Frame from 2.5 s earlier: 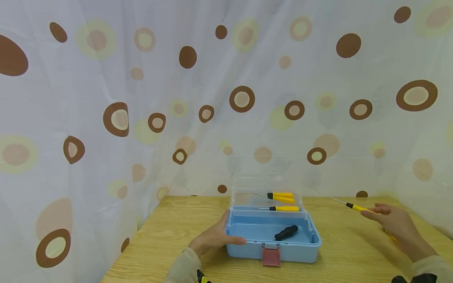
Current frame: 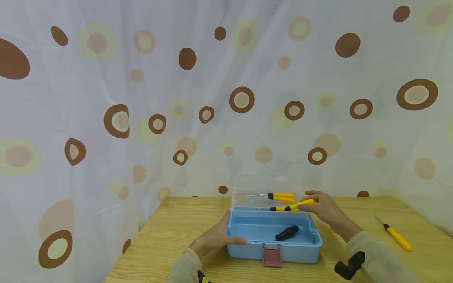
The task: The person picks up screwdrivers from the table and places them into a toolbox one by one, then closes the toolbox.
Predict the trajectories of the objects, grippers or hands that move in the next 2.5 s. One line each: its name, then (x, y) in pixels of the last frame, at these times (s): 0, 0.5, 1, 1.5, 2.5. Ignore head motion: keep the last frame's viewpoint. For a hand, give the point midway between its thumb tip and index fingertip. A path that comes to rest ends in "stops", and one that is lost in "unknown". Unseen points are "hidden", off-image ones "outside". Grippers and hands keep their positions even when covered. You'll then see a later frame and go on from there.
yellow-handled screwdriver: (294, 207) (288, 207) (282, 213) stops
right hand: (301, 204) (294, 203) (294, 201) (299, 202) (321, 205)

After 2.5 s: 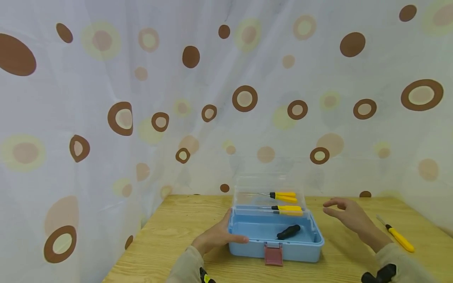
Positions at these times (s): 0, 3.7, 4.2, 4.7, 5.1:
yellow-handled screwdriver: (397, 235) (383, 207) (371, 202) (359, 198) (343, 196)
right hand: (323, 205) (387, 208) unknown

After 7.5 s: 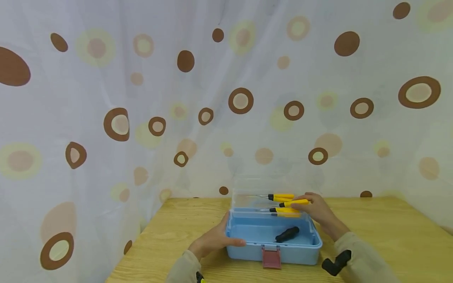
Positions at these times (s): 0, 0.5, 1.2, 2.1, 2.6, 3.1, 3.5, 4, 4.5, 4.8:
right hand: (294, 201) (291, 201) (290, 199) (302, 185) (310, 186) stops

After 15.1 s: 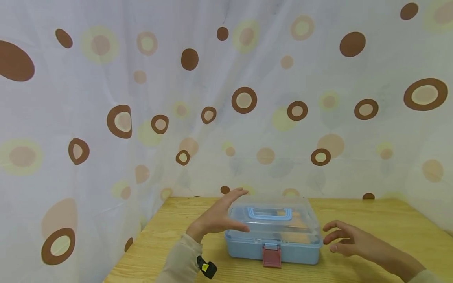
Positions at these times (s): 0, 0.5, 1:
left hand: (254, 205) (262, 210) (270, 220)
right hand: (328, 233) (316, 265) (295, 266)

